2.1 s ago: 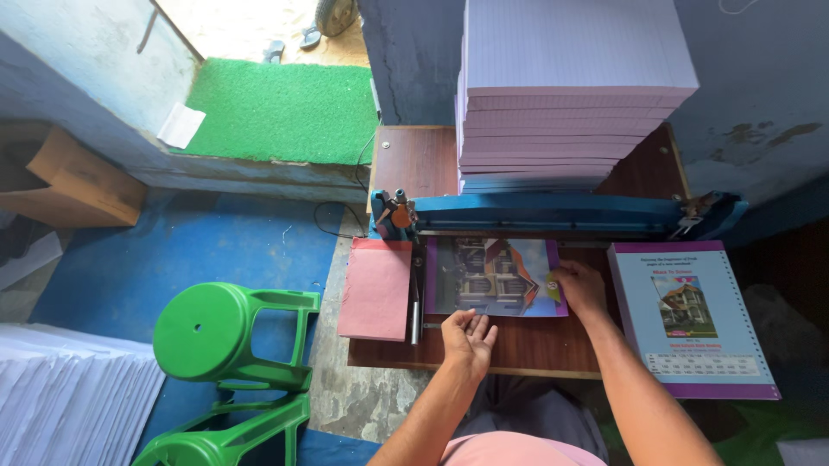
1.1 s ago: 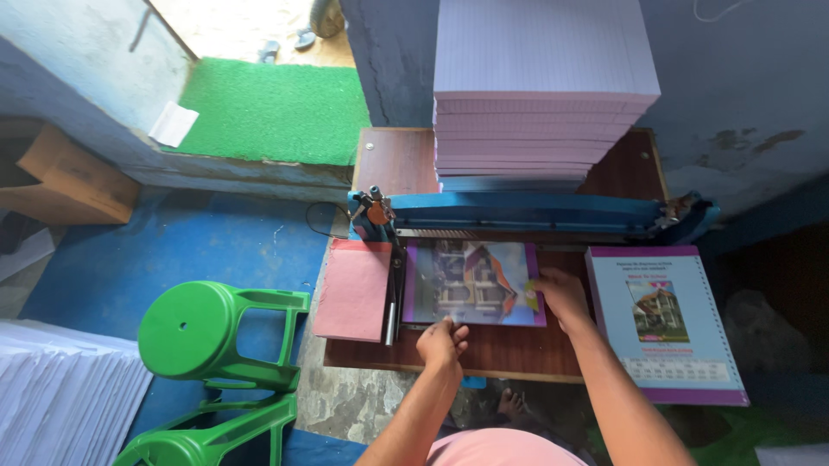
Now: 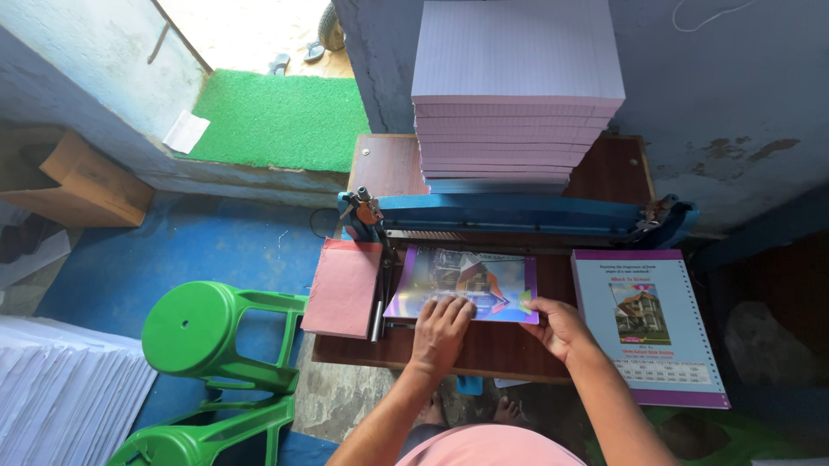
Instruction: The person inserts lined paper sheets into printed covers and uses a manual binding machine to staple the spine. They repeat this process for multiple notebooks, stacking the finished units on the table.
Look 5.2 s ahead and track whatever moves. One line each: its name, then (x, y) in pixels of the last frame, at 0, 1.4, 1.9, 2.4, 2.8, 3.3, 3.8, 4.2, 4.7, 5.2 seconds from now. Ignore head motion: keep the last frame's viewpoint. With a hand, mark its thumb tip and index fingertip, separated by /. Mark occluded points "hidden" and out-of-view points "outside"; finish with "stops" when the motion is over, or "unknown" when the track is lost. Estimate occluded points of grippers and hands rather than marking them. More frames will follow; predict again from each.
lined sheets with purple house-print cover: (464, 285) (620, 340) (638, 339) (638, 337) (635, 338) (635, 342) (630, 343) (629, 346) (628, 339) (628, 339)
left hand: (465, 315)/(469, 302) (559, 325)/(558, 324) (574, 324)/(569, 326) (572, 323)/(566, 322) (569, 320)/(562, 317) (589, 325)/(569, 307) (588, 326)/(554, 320) (586, 336)/(560, 330) (531, 275)/(528, 270) (479, 197)/(484, 192)
right hand: (527, 298)/(523, 297) (654, 355)/(657, 344) (667, 354)/(678, 344) (665, 354)/(678, 335) (662, 355)/(674, 340) (670, 322)/(658, 331) (660, 322)/(651, 328) (655, 328)/(649, 331) (678, 253)/(694, 246) (553, 115)/(557, 95)

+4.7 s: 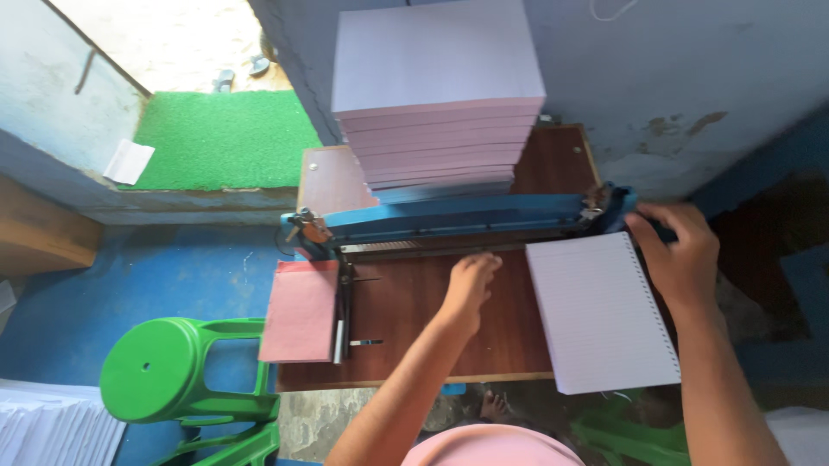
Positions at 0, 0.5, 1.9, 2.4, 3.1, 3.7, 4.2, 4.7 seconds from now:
bunch of white lined sheets: hidden (444, 45) (435, 36) (438, 43) (431, 118) (435, 265) (433, 298) (431, 285)
left hand: (495, 260)/(493, 255) (431, 189)/(437, 183) (419, 75)/(433, 80) (404, 76)/(421, 86) (394, 184)/(408, 192) (405, 317)/(415, 325) (412, 338)/(421, 343) (409, 318)/(418, 323)
right hand: (628, 221)/(643, 213) (490, 99)/(492, 78) (482, 75)/(485, 69) (486, 80)/(490, 85) (524, 167)/(517, 168) (501, 307)/(495, 302) (496, 324)/(492, 328) (491, 307)/(488, 309)

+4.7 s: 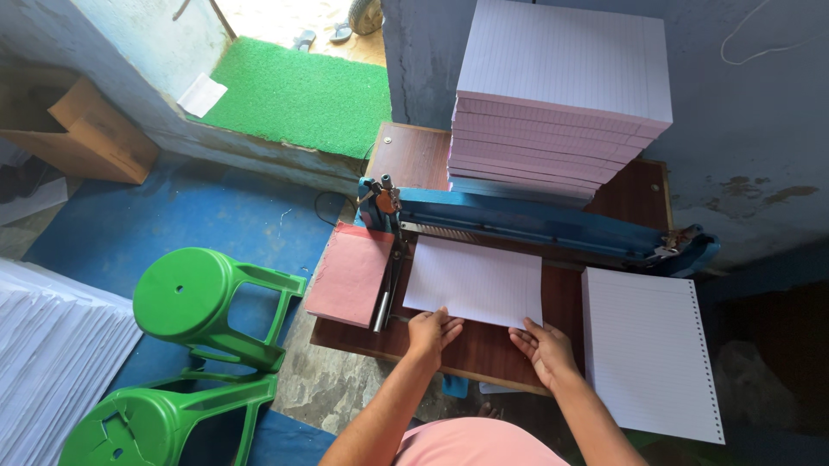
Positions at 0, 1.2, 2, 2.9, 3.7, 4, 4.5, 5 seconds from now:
left hand: (443, 307)/(450, 314) (428, 299)/(434, 301) (437, 307)/(442, 308) (443, 316)/(449, 316) (440, 318)/(446, 319) (437, 318)/(445, 319) (455, 342)/(452, 321) (469, 338)/(482, 316)
right hand: (526, 318)/(521, 320) (518, 307)/(523, 299) (522, 312)/(530, 305) (524, 334)/(539, 310) (523, 336)/(540, 312) (528, 322)/(525, 315) (524, 326)/(526, 322) (534, 341)/(535, 338)

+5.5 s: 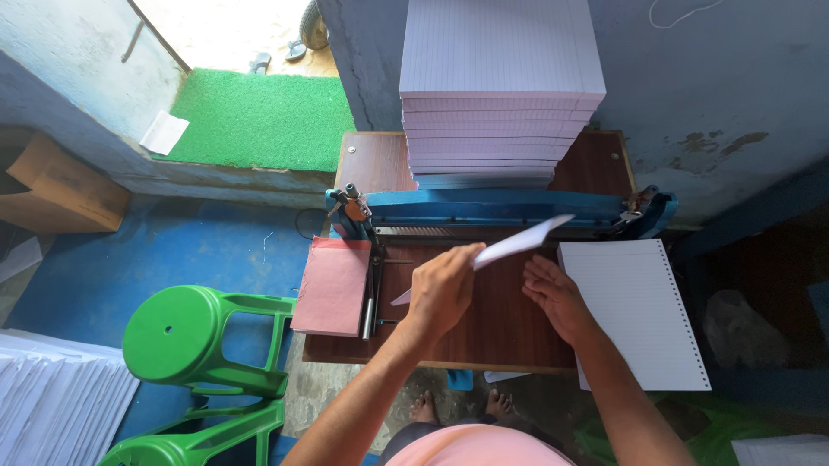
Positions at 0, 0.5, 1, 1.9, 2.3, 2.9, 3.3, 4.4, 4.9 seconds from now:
bunch of white lined sheets: (499, 250) (531, 269) (626, 317) (627, 320) (626, 321) (625, 320) (625, 319) (622, 314) (622, 314)
left hand: (466, 265)/(478, 245) (485, 254)/(489, 244) (574, 298)/(570, 292) (570, 297)/(565, 300) (568, 297)/(560, 295) (593, 297)/(582, 298) (587, 295)/(566, 294) (490, 153)/(495, 146) (495, 150)/(502, 144)
right hand: (532, 278)/(534, 258) (582, 291)/(579, 284) (672, 325)/(671, 318) (670, 333)/(674, 321) (669, 332)/(676, 320) (677, 299)/(662, 313) (672, 284)/(692, 287) (536, 93)/(541, 85) (540, 83)/(544, 82)

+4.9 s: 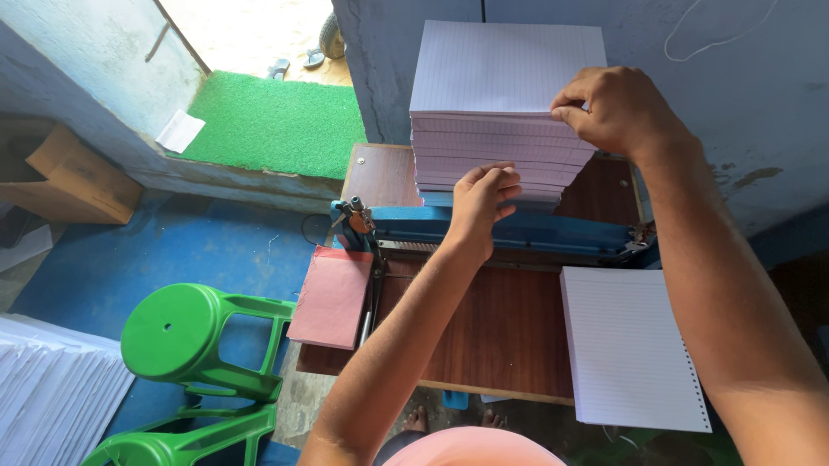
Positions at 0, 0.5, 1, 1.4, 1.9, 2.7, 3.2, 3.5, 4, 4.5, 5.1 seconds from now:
bunch of white lined sheets: (508, 67) (509, 67) (507, 67) (508, 69) (507, 74) (500, 144) (461, 253) (456, 303) (459, 298) (460, 288) (450, 288)
left hand: (505, 173)/(512, 167) (513, 168)/(522, 165) (507, 117)/(521, 116) (485, 96)/(496, 105) (479, 102)/(493, 114) (457, 204)/(469, 217) (429, 303)/(439, 309) (432, 342)/(438, 351) (436, 331)/(445, 336) (440, 313)/(449, 315) (431, 312)/(439, 315)
right hand: (554, 110)/(558, 109) (557, 109)/(560, 109) (558, 109)/(560, 106) (556, 118)/(559, 112) (629, 104)/(630, 136) (575, 209)/(568, 206) (532, 310)/(525, 303) (518, 343)/(512, 339) (517, 332)/(511, 331) (516, 311)/(512, 313) (505, 312)/(502, 315)

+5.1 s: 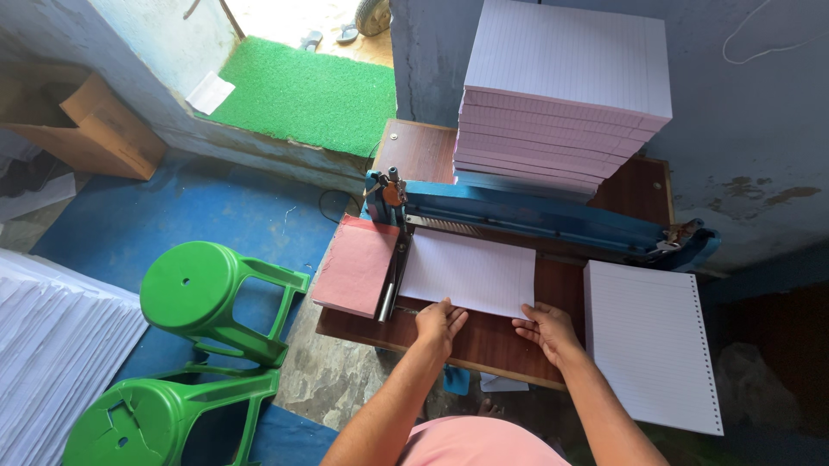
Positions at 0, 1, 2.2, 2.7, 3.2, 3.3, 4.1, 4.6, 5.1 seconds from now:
bunch of white lined sheets: (469, 273) (473, 275) (482, 282) (481, 281) (479, 278) (477, 279) (468, 286) (468, 287) (490, 274)
left hand: (447, 295)/(453, 299) (456, 304)/(451, 304) (457, 309)/(459, 312) (457, 309)/(457, 312) (450, 309)/(455, 308) (448, 306)/(453, 307) (437, 326)/(441, 331) (472, 332)/(485, 308) (485, 292)/(497, 277)
right hand: (521, 302)/(517, 305) (523, 292)/(531, 294) (523, 293)/(541, 295) (523, 294)/(541, 294) (535, 300)/(539, 290) (534, 301)/(536, 291) (522, 324)/(520, 320) (528, 326)/(525, 324) (577, 289)/(554, 295)

